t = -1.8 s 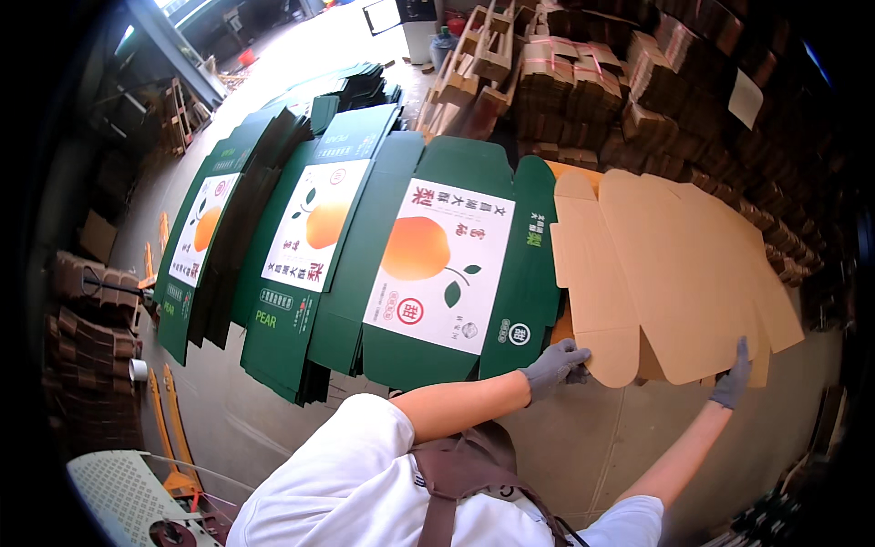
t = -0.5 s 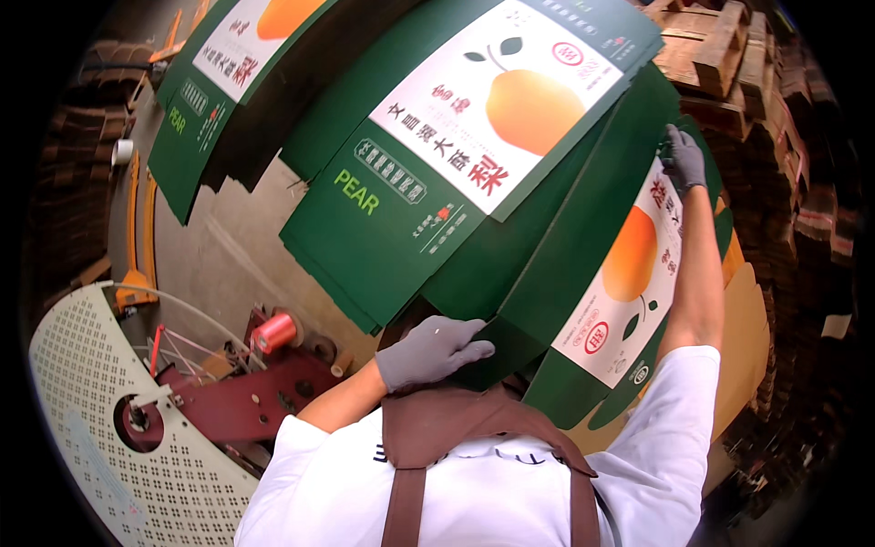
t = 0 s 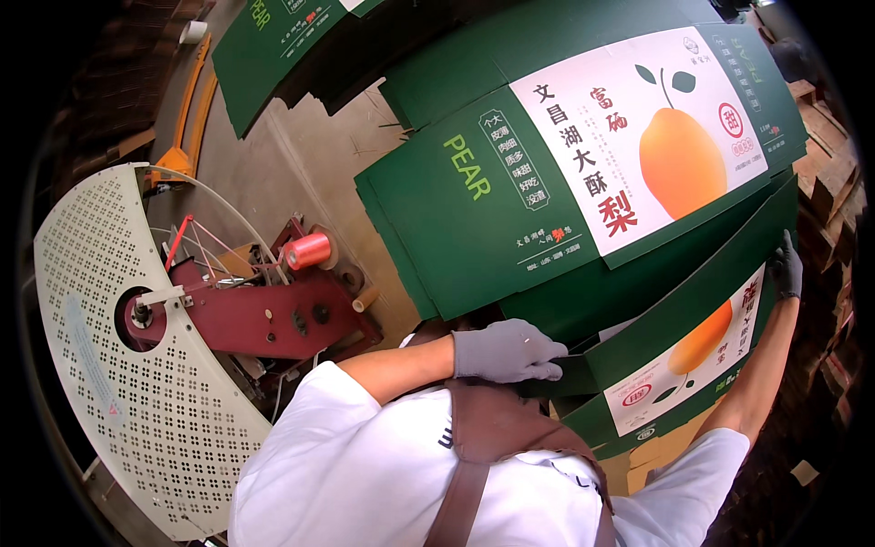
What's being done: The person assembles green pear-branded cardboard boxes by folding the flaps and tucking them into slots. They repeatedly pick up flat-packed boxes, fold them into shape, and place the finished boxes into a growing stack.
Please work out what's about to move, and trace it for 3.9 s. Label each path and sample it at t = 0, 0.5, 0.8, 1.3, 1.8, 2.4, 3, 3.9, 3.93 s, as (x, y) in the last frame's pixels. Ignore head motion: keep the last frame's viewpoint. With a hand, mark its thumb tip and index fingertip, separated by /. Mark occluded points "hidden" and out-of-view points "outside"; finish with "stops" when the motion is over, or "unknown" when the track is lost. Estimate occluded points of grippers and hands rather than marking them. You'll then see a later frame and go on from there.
green box blank with rounded lid flap and brown back: (684, 349) (682, 318) (686, 330) (695, 329) (707, 313) stops
left hand: (558, 375)/(549, 361) (408, 236)/(394, 228) (408, 222)/(400, 236) (547, 287)/(552, 263) (571, 301)/(590, 281) (566, 297)/(590, 274) stops
right hand: (785, 234)/(780, 238) (785, 256)/(793, 236) (791, 277)/(803, 251) (796, 264)/(805, 244) (805, 241)/(805, 239) (804, 244)/(807, 235) (806, 258)/(811, 236) (801, 256)/(804, 237) (800, 248)/(801, 237)

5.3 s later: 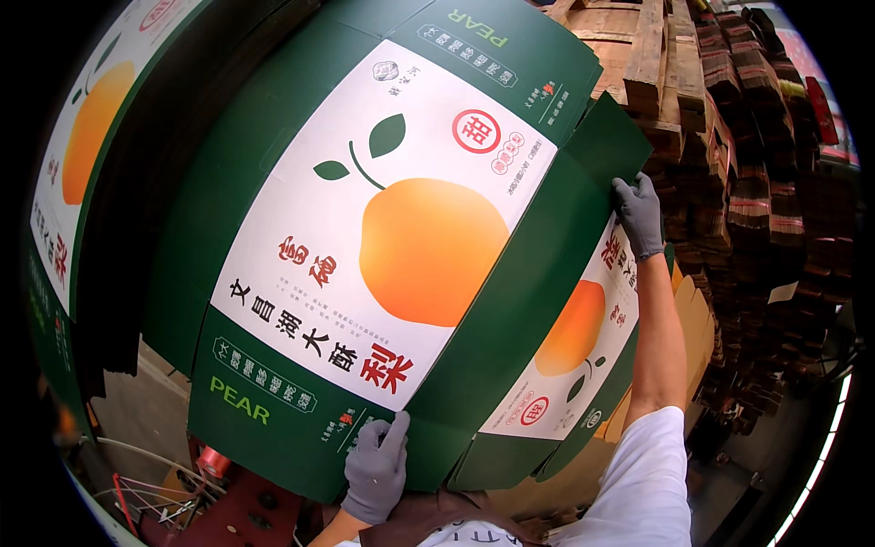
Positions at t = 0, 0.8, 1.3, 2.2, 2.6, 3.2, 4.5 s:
right hand: (617, 178)/(623, 171) (615, 177)/(620, 171) (609, 179)/(613, 174) (606, 181)/(613, 175) (553, 185)/(569, 154) (538, 184)/(551, 160) (487, 153)/(515, 122)

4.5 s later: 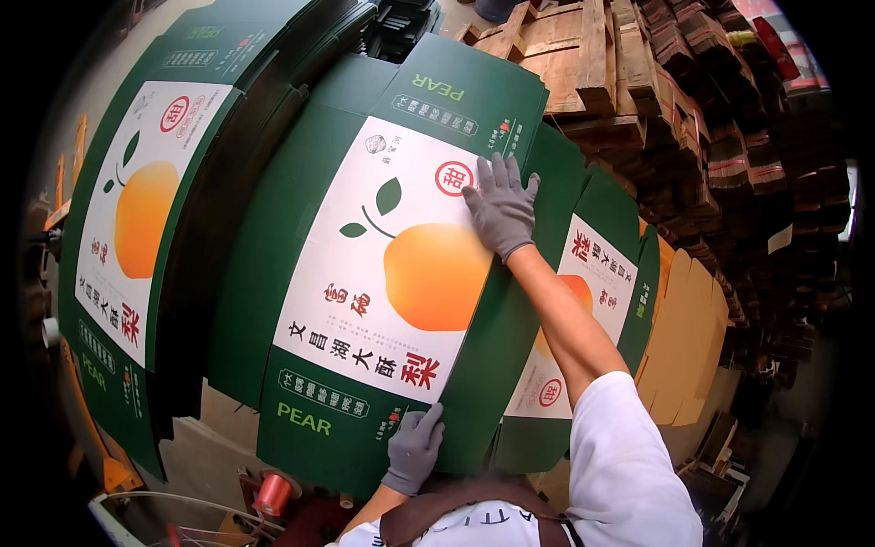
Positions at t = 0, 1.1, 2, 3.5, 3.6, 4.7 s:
left hand: (440, 426)/(439, 407) (180, 399)/(143, 377) (275, 447)/(302, 421) (413, 508)/(430, 475) (418, 510)/(432, 477) (413, 475)/(409, 472)
right hand: (465, 191)/(483, 159) (415, 344)/(427, 302) (305, 401)/(306, 386) (418, 435)/(417, 444) (423, 424)/(421, 436) (406, 470)/(409, 457)

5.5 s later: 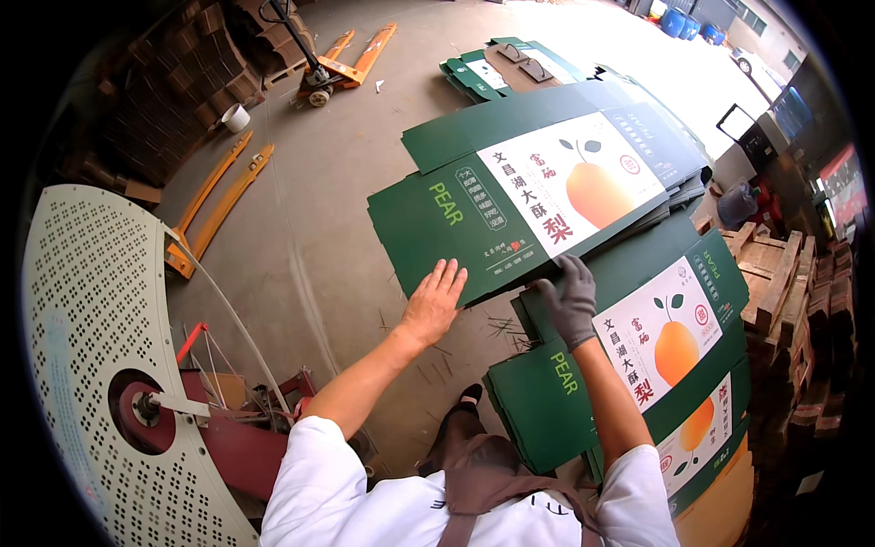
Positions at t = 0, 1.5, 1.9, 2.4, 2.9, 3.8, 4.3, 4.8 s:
green box blank printed PEAR: (574, 178) (655, 265) (694, 323) stops
green box blank with rounded lid flap and brown back: (725, 506) (725, 506) (725, 506) outside outside (766, 444) (701, 441) (690, 438)
left hand: (459, 308)/(463, 271) (458, 433)/(493, 390) (600, 528)/(630, 515) (663, 546)/(658, 543) outside (687, 408)/(687, 439) (597, 455)/(597, 456) (592, 466)/(587, 463)
right hand: (540, 283)/(563, 256) (638, 337)/(619, 365) outside outside outside (713, 483)/(737, 455) (712, 393)/(714, 386) (748, 337)/(746, 352)

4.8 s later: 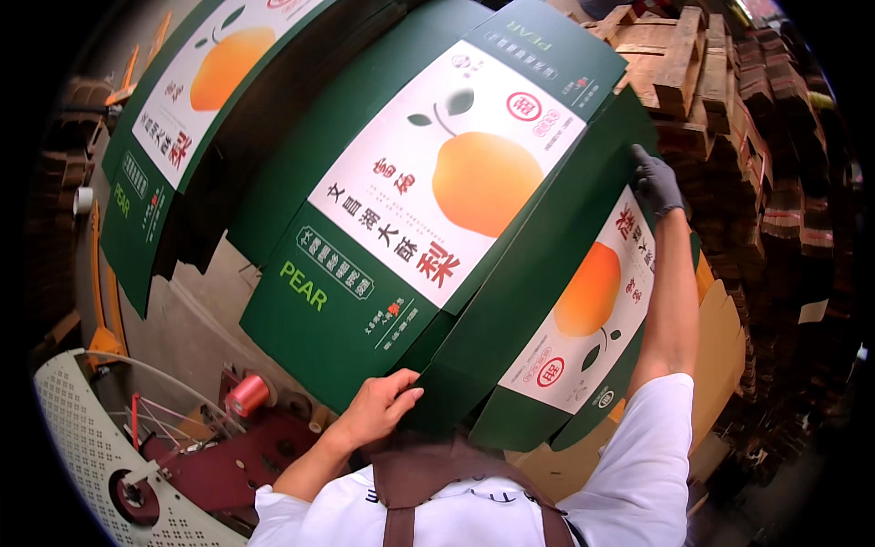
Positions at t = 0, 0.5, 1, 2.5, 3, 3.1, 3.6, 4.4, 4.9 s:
green box blank with rounded lid flap and brown back: (581, 301) (597, 303) (611, 306) (595, 293) (590, 289) (591, 289) (590, 290) (587, 292) (588, 281)
left hand: (420, 392)/(418, 385) (429, 364)/(432, 335) (436, 352)/(445, 321) (445, 352)/(453, 322) (445, 350)/(450, 321) (445, 350)/(451, 321) (445, 350)/(451, 322) (538, 221)/(546, 193) (544, 224)/(548, 193)
right hand: (635, 144)/(640, 164) (674, 164)/(672, 169) (688, 181)/(686, 161) (650, 163)/(656, 172) (637, 160)/(647, 171) (636, 160)/(646, 170) (632, 161)/(644, 169) (642, 159)/(659, 160) (563, 161)/(580, 145)

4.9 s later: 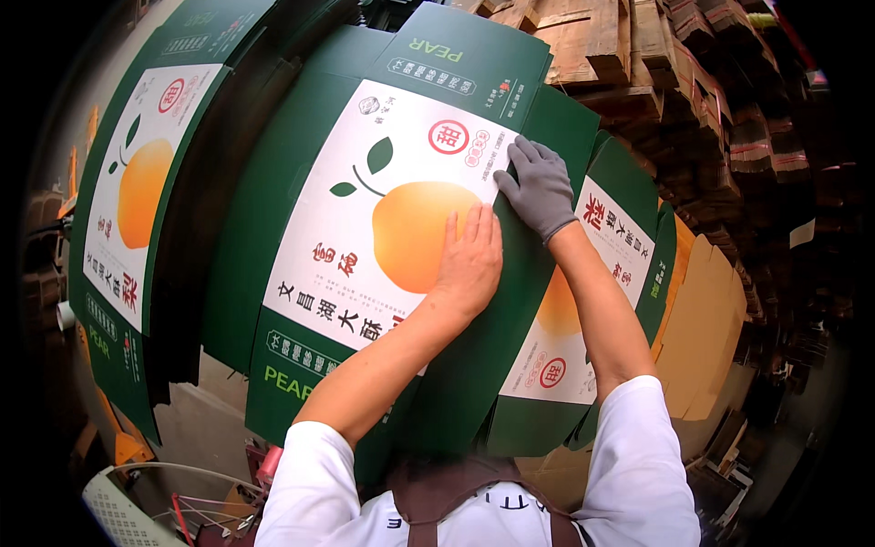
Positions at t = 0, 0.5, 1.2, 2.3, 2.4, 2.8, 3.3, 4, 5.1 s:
green box blank printed PEAR: (134, 191) (134, 191) (134, 191) (224, 262) (297, 293) (384, 260) (398, 237) (391, 231) (391, 231)
green box blank with rounded lid flap and brown back: (704, 328) (704, 328) (704, 328) (704, 328) (704, 328) (704, 328) (704, 328) (704, 352) (742, 295)
left hand: (498, 251)/(492, 217) (508, 306)/(504, 256) (433, 277)/(428, 270) (282, 441)/(262, 412) (339, 464)/(331, 437) (398, 420)/(396, 393) (448, 399)/(454, 374) (637, 360)/(632, 359) (611, 353)/(617, 359)
right hand: (500, 174)/(515, 148) (480, 143)/(501, 133) (427, 230)/(443, 192) (379, 280)/(371, 265) (416, 293)/(410, 271) (474, 264)/(474, 255) (576, 339)/(575, 328) (642, 387)/(640, 388) (731, 426)/(753, 413)

